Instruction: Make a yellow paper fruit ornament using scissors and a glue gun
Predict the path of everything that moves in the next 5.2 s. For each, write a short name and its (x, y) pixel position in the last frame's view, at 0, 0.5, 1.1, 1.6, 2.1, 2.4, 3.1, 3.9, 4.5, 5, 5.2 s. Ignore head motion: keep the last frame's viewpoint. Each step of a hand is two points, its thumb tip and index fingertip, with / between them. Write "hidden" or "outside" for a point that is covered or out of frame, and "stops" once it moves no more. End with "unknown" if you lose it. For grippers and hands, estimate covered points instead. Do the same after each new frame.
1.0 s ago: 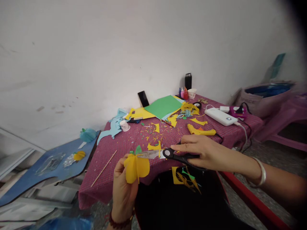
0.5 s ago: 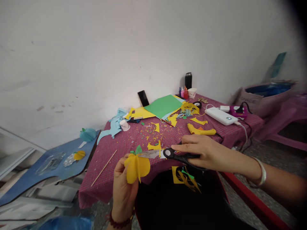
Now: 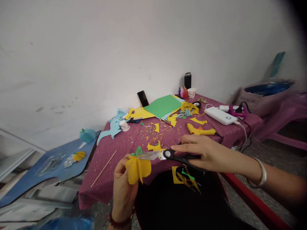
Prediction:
yellow paper fruit ornament with green leaves: (138, 168) (139, 168) (138, 169) (139, 169) (137, 165) (138, 165) (146, 170) (137, 161) (145, 151) stops
black-handled scissors: (172, 155) (173, 155) (172, 155) (172, 156) (174, 137) (169, 141) (173, 142) stops
left hand: (135, 164)/(131, 166) (136, 164)/(132, 167) (134, 164)/(130, 162) (135, 164)/(131, 162) (133, 162)/(130, 166) (135, 162)/(133, 166) (143, 167)/(142, 170) (133, 154)/(135, 149) (134, 157)/(128, 149) (143, 161)/(143, 158) (144, 161)/(143, 159)
right hand: (187, 157)/(170, 150) (187, 156)/(172, 150) (187, 156)/(172, 150) (187, 158)/(173, 151) (184, 141)/(175, 135) (169, 141)/(167, 143) (152, 159)/(156, 163) (151, 158)/(147, 158) (152, 152)/(154, 154) stops

